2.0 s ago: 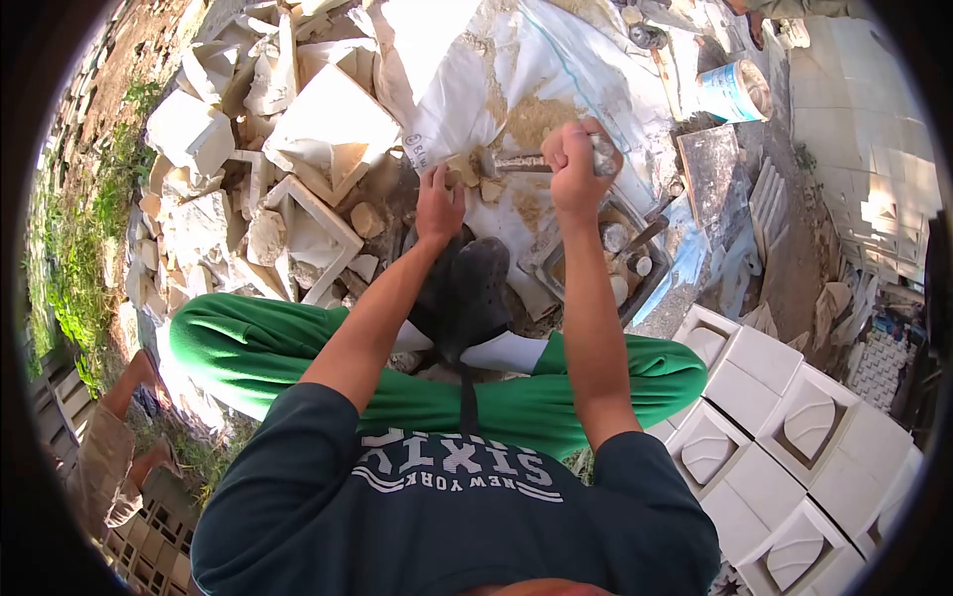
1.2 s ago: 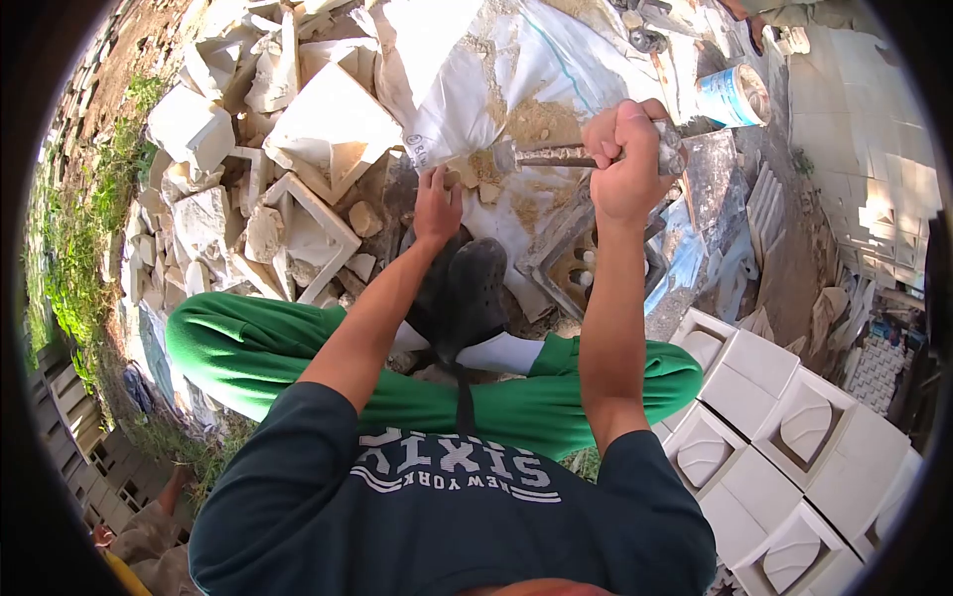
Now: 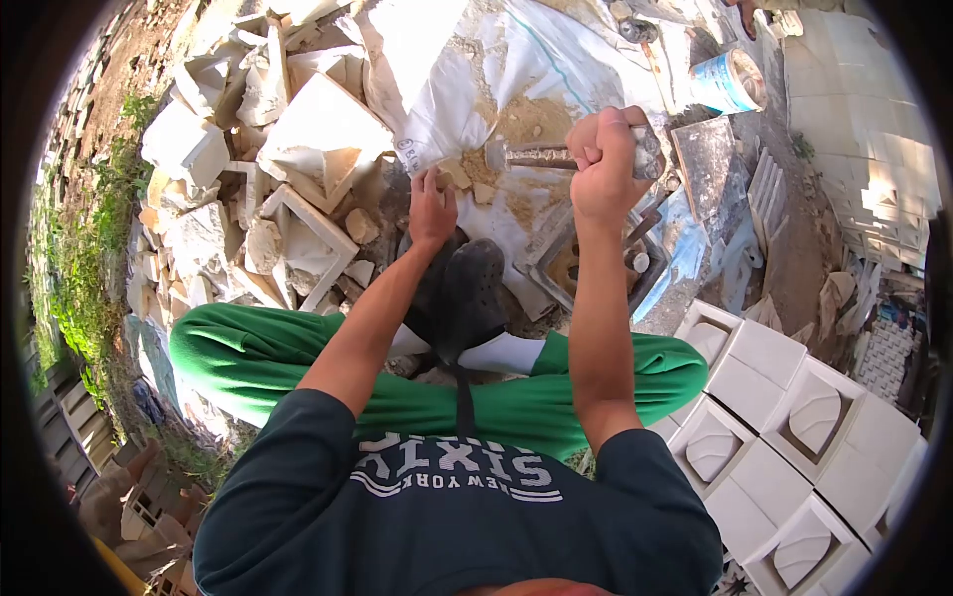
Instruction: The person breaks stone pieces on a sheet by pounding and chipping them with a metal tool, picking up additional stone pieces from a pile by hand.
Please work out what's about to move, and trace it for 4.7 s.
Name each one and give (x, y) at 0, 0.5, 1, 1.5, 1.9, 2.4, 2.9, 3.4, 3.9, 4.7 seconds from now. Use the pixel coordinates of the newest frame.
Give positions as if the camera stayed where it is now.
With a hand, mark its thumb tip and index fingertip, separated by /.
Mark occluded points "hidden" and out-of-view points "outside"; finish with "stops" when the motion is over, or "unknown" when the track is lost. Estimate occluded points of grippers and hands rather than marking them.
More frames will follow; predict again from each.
metal pounding tool: (566, 156) (554, 163) (553, 144) (547, 150) (539, 157) (554, 153) (567, 175) (578, 176) (548, 146) (528, 153)
right hand: (604, 112)/(594, 138) (585, 117)/(576, 140) (589, 96)/(587, 130) (572, 93)/(571, 132) (570, 101)/(570, 140) (589, 101)/(584, 135) (607, 134)/(603, 165) (633, 134)/(624, 163) (580, 93)/(578, 127) (548, 103)/(547, 127)

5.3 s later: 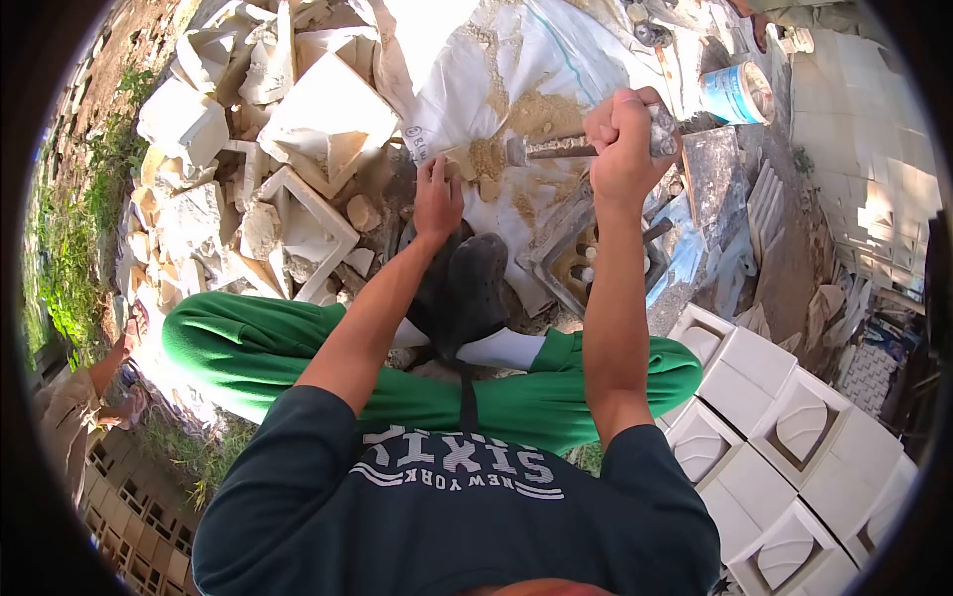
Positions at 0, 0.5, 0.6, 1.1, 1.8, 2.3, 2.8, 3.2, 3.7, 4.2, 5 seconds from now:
metal pounding tool: (585, 146) (567, 144) (582, 143) (588, 162) (535, 150) (577, 216) (584, 240) (596, 242) (604, 205) (584, 160) (526, 157)
small beige stone piece: (488, 188) (488, 188) (488, 188) (488, 188) (488, 188) (488, 188) (485, 177) (482, 168) (475, 166) hidden hidden
left hand: (455, 180)/(443, 156) (455, 179)/(444, 156) (456, 179)/(445, 155) (456, 177)/(444, 153) (448, 180)/(435, 151) (444, 177)/(432, 152) (487, 193)/(488, 185) (480, 181)/(476, 147) (450, 181)/(434, 147) (448, 187)/(418, 161) (451, 183)/(422, 159)
right hand: (621, 92)/(621, 125) (588, 87)/(581, 119) (614, 83)/(602, 119) (625, 116)/(615, 144) (559, 102)/(558, 134) (631, 197)/(621, 220) (629, 229)/(617, 248) (643, 233)/(637, 252) (656, 168)/(650, 201) (656, 97)/(654, 139) (561, 119)/(555, 142)

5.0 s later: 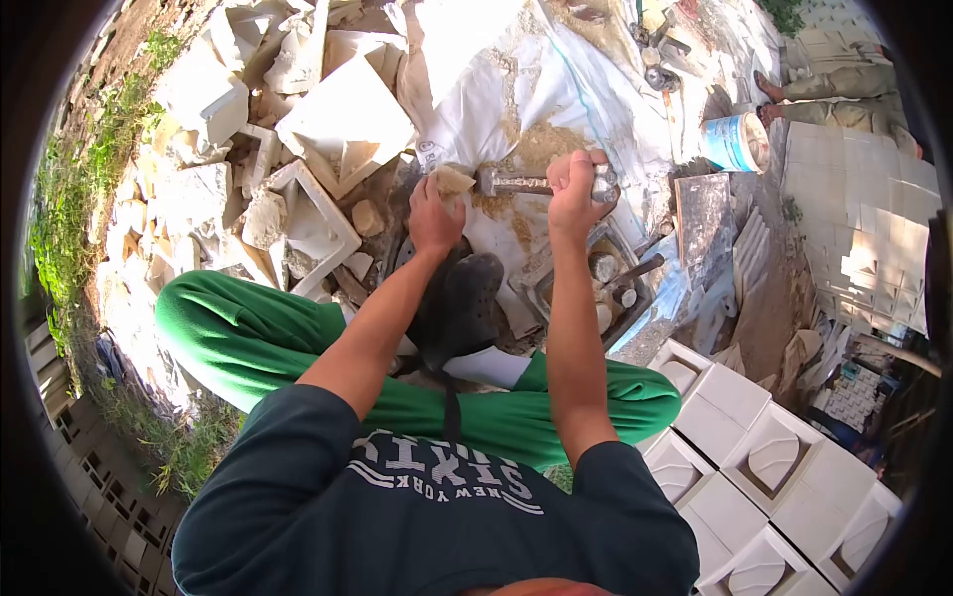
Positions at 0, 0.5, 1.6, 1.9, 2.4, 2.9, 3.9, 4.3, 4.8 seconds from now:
metal pounding tool: (542, 185) (577, 197) (611, 186) (590, 180) (582, 179) (576, 180) (558, 189) (551, 185) (549, 194)
right hand: (578, 154)/(570, 175) (630, 175)/(619, 200) (654, 142)/(641, 165) (630, 135)/(623, 160) (615, 139)/(605, 161) (609, 133)/(601, 159) (583, 155)/(574, 172) (581, 153)/(570, 171) (578, 167)/(570, 188)

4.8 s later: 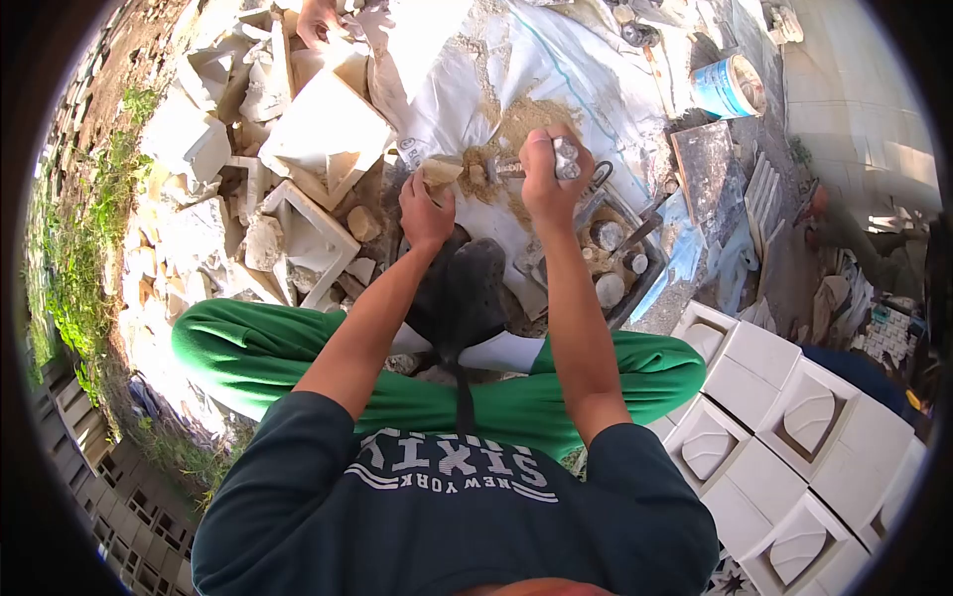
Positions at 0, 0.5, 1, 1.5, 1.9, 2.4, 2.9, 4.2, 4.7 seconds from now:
metal pounding tool: (518, 168) (541, 164) (557, 161) (604, 151) (548, 154) (546, 177) (539, 197) (574, 156) (582, 137)
right hand: (542, 135)/(539, 157) (568, 116)/(562, 143) (580, 114)/(571, 145) (672, 89)/(662, 133) (583, 98)/(579, 129) (573, 129)/(567, 151) (568, 167)/(562, 184) (578, 117)/(579, 143) (607, 90)/(608, 119)

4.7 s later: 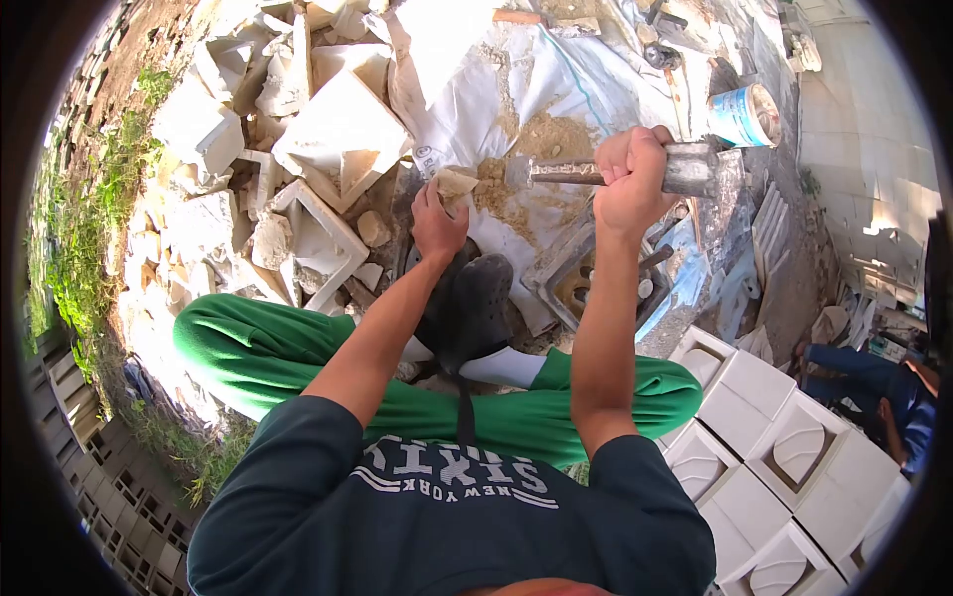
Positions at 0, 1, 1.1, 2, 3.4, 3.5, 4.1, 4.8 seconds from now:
metal pounding tool: (608, 173) (605, 193) (576, 188) (606, 181) (538, 171) (574, 172) (590, 184) (533, 194)
left hand: (460, 204)/(435, 179) (450, 203)/(434, 182) (447, 201)/(433, 180) stops
right hand: (637, 127)/(635, 158) (610, 159)/(615, 190) (573, 162)/(574, 185) (613, 143)/(624, 180) (535, 136)/(540, 155) (563, 131)/(566, 156) (584, 155)/(603, 186) (515, 187)/(523, 206)

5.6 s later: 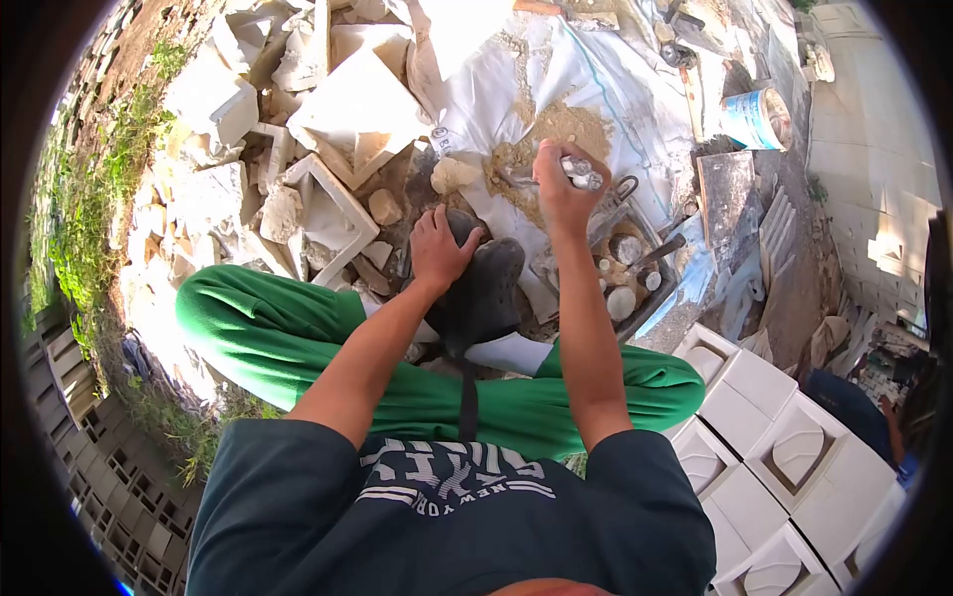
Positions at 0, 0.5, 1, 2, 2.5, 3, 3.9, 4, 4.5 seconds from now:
metal pounding tool: (546, 176) (559, 179) (567, 188) (544, 131) (541, 134) (531, 133) (558, 128) (539, 135) (564, 130)
left hand: (477, 233)/(438, 206) (476, 231)/(441, 206) (473, 224)/(450, 202) (574, 115)/(552, 135) (571, 127)/(546, 139) (555, 126)/(530, 135) (587, 121)/(564, 138) (564, 121)/(548, 138) (589, 122)/(576, 138)
right hand: (540, 139)/(541, 163) (567, 165)/(565, 185) (550, 164)/(550, 186) (573, 226)/(586, 214) (574, 230)/(580, 221) stops

